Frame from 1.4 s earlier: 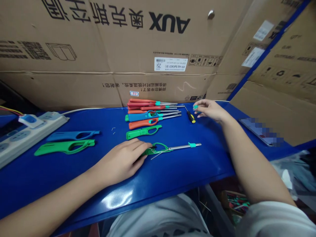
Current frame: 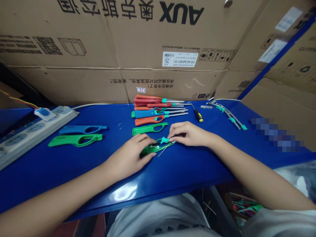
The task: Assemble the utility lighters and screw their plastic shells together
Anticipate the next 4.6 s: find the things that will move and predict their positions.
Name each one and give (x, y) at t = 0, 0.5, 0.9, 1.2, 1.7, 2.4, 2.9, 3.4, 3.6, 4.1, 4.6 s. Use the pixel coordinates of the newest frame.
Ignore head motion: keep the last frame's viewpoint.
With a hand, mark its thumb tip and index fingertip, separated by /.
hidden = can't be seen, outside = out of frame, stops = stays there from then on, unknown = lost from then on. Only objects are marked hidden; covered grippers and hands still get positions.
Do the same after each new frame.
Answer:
green lighter body with metal nozzle: (160, 145) (158, 147) (157, 146) (157, 147) (157, 146) (156, 147) (157, 146) (158, 145) (159, 146) (162, 151) (162, 151)
teal lighter trigger: (164, 140) (160, 145) (159, 144) (159, 145) (159, 144) (158, 146) (159, 145) (158, 146) (157, 146) (160, 151) (163, 151)
left hand: (155, 152)/(158, 145) (156, 152)/(156, 146) (154, 153)/(156, 145) (154, 153)/(156, 145) (154, 154)/(155, 145) (154, 154)/(156, 144) (155, 152)/(158, 144) (157, 148)/(156, 150) (155, 147)/(154, 150) (159, 152)/(159, 145) (153, 158)/(157, 150)
right hand: (171, 140)/(168, 142) (166, 145)/(165, 148) (165, 144)/(165, 148) (166, 145)/(164, 149) (166, 143)/(164, 146) (168, 146)/(163, 146) (164, 148)/(161, 138) (162, 149)/(161, 140) (184, 113)/(182, 109) (208, 110)/(205, 108) (202, 110)/(203, 109)

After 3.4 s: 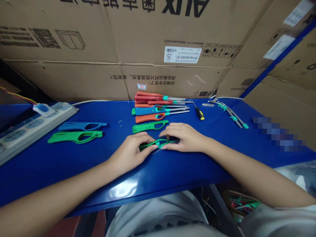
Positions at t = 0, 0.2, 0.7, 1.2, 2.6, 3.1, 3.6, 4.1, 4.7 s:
green lighter body with metal nozzle: (159, 143) (160, 144) (163, 149) (164, 150) (162, 144) (162, 142) stops
teal lighter trigger: (159, 144) (158, 144) (161, 149) (163, 149) (164, 141) stops
clear lighter fuel tank: (208, 105) (208, 105) (208, 105) (207, 105) (155, 137) (151, 130) (149, 133) (152, 136) (153, 137)
left hand: (157, 146)/(157, 148) (156, 144)/(154, 148) (160, 150)/(159, 143) (154, 156)/(158, 148) (158, 144)/(158, 142) (151, 134)/(155, 135) (151, 134)/(149, 137) (154, 136)/(155, 137) (156, 137)/(157, 139)
right hand: (163, 147)/(161, 138) (186, 110)/(184, 107) (210, 108)/(206, 106) (204, 108)/(204, 107) (168, 150)/(168, 151) (164, 135)/(166, 135) stops

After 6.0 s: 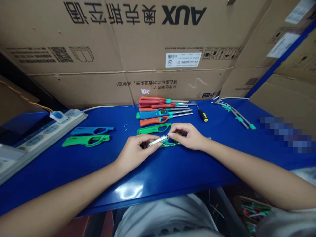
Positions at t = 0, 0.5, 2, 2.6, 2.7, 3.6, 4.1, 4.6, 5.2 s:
green lighter body with metal nozzle: (165, 144) (165, 144) (165, 144) (165, 144) (165, 144) (164, 142) (163, 143) (159, 144) (163, 141)
left hand: (161, 144)/(161, 140) (161, 145)/(164, 143) (162, 144)/(165, 144) (159, 144)/(161, 139) (157, 144)/(158, 140) (157, 145)/(159, 145) (156, 146)/(157, 145) stops
right hand: (168, 136)/(169, 138) (167, 137)/(169, 139) (165, 139)/(169, 139) (169, 132)/(169, 137) (171, 128)/(169, 134) (170, 140)/(165, 139) (170, 147)/(162, 144) (169, 152)/(160, 145) (173, 137)/(164, 133)

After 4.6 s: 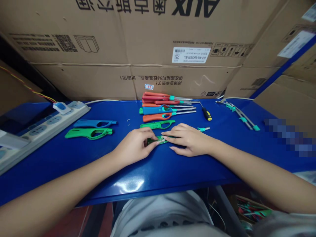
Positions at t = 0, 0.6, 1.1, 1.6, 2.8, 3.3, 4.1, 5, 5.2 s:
green lighter body with metal nozzle: (163, 140) (166, 137) (169, 137) (171, 137) (169, 137) (169, 137) (170, 137) (167, 138) (165, 138)
left hand: (158, 143)/(159, 143) (159, 144)/(158, 142) (159, 145)/(165, 138) (159, 144)/(169, 139) (159, 144)/(170, 139) (158, 144)/(170, 140) (158, 145)/(171, 140) (159, 144)/(163, 142) (159, 144)/(163, 141)
right hand: (172, 149)/(163, 141) (176, 134)/(167, 129) (185, 134)/(184, 132) (178, 139)/(176, 137) (177, 138)/(175, 138) (177, 138)/(175, 138) (178, 136)/(176, 137) (176, 145)/(165, 136) (175, 150)/(163, 141)

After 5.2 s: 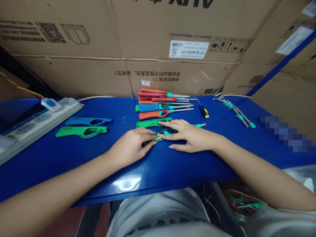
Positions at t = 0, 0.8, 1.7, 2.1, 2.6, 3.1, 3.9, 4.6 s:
green lighter shell cover: (152, 123) (154, 123) (160, 132) (159, 135) (160, 135) (160, 131) (158, 136) (160, 135)
left hand: (156, 142)/(160, 139) (145, 128)/(147, 126) (153, 138)/(155, 129) (152, 142)/(153, 135) (149, 142)/(154, 134) (152, 136)/(153, 132) (159, 134)/(153, 147) (157, 141)/(157, 137)
right hand: (172, 148)/(159, 139) (175, 133)/(173, 133) (171, 135)/(166, 126) (170, 139)/(165, 130) (173, 138)/(165, 130) (171, 135)/(170, 131) (170, 142)/(164, 130) (171, 136)/(167, 132)

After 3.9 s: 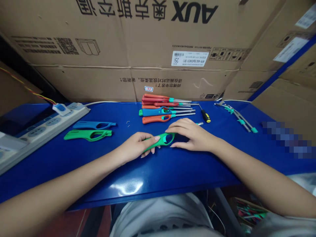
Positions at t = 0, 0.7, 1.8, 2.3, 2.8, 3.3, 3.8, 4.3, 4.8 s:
green lighter body with metal nozzle: (163, 140) (165, 139) (165, 135) (163, 135) (164, 137) (168, 137) (170, 139) (167, 144) (166, 144)
teal lighter trigger: (164, 140) hidden hidden hidden hidden (170, 137) (174, 139) hidden hidden
black and yellow screwdriver: (205, 116) (205, 116) (205, 116) (205, 116) (205, 116) (205, 116) (215, 105) (140, 119) (129, 117)
left hand: (162, 138)/(156, 150) (160, 145)/(160, 141) (156, 141)/(158, 134) (159, 141)/(158, 140) (159, 144)/(159, 137) (156, 142)/(157, 131) (156, 146)/(162, 137) (155, 152)/(166, 144) (157, 151)/(166, 143)
right hand: (172, 146)/(166, 134) (174, 140)/(170, 136) (176, 138)/(170, 131) (178, 134)/(177, 133) (177, 138)/(180, 138) (185, 126)/(188, 126) (208, 107)/(208, 103) (149, 124)/(147, 120) (144, 117)/(144, 115)

